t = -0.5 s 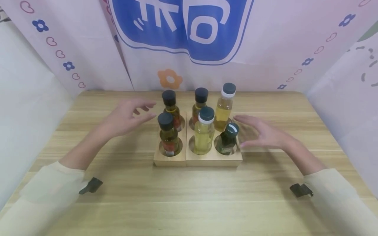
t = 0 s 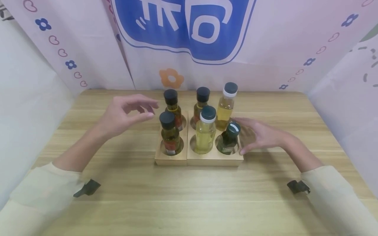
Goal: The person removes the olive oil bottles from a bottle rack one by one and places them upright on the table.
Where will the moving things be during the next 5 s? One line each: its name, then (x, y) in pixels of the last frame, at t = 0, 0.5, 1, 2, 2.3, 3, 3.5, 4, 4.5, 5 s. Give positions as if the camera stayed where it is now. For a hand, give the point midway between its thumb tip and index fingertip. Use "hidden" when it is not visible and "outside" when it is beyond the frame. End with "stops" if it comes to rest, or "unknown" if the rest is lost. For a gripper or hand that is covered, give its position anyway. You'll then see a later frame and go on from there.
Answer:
dark olive oil bottle with red label: (170, 134) (170, 134) (171, 134) (171, 134) (170, 134) (167, 130) (164, 125) (159, 118) (152, 113) (145, 109)
left hand: (151, 111) (164, 119) (164, 121) (165, 122) (165, 120) (160, 109) (155, 100) (148, 92) (141, 84) (132, 80)

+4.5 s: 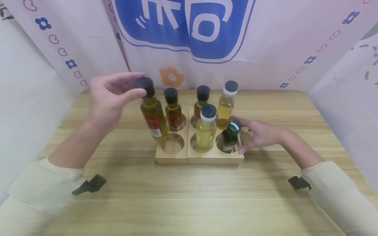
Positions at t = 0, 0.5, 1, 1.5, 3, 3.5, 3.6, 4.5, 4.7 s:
dark olive oil bottle with red label: (152, 111) (145, 107) (137, 102) (134, 100) (132, 97) stops
left hand: (141, 83) (132, 78) (122, 75) (118, 74) stops

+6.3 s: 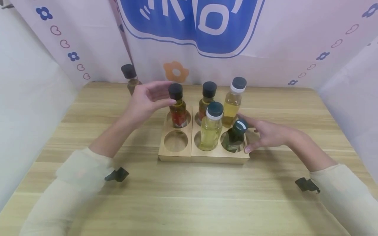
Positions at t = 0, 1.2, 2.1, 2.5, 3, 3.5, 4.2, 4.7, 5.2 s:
dark olive oil bottle with red label: (178, 106) (177, 106) (177, 106) (175, 107) (175, 103) (175, 97) (175, 90) (171, 83) (168, 80)
left hand: (170, 93) (174, 91) (173, 90) (172, 89) (169, 82) (169, 73) (167, 62) (162, 55) (160, 51)

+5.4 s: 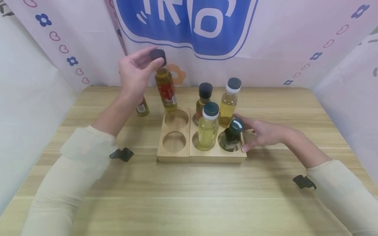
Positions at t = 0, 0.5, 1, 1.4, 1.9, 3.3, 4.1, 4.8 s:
left hand: (156, 54) (155, 50) (152, 51) (155, 59) (156, 65) (159, 65) (184, 75) (193, 90)

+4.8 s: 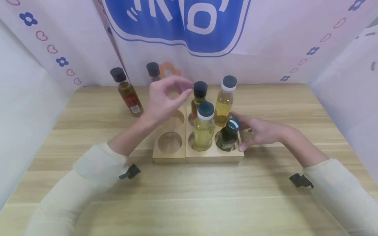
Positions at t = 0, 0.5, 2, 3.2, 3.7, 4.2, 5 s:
clear bottle of pale yellow oil: (204, 127) (204, 127) (204, 128) (198, 120) (198, 117) (195, 113) (186, 103)
left hand: (187, 89) (200, 103) (206, 115) (197, 95) (198, 93) (195, 86) (183, 74)

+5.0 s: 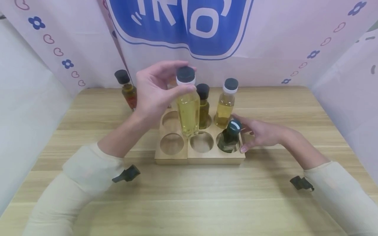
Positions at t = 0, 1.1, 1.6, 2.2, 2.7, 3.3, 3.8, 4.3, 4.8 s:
clear bottle of pale yellow oil: (188, 104) (179, 93) (178, 89) (178, 86) (180, 83) (181, 78) (184, 81) (185, 84) (186, 86)
left hand: (186, 76) (175, 62) (173, 59) (173, 55) (175, 53) (176, 52) (180, 57) (180, 61) (183, 63)

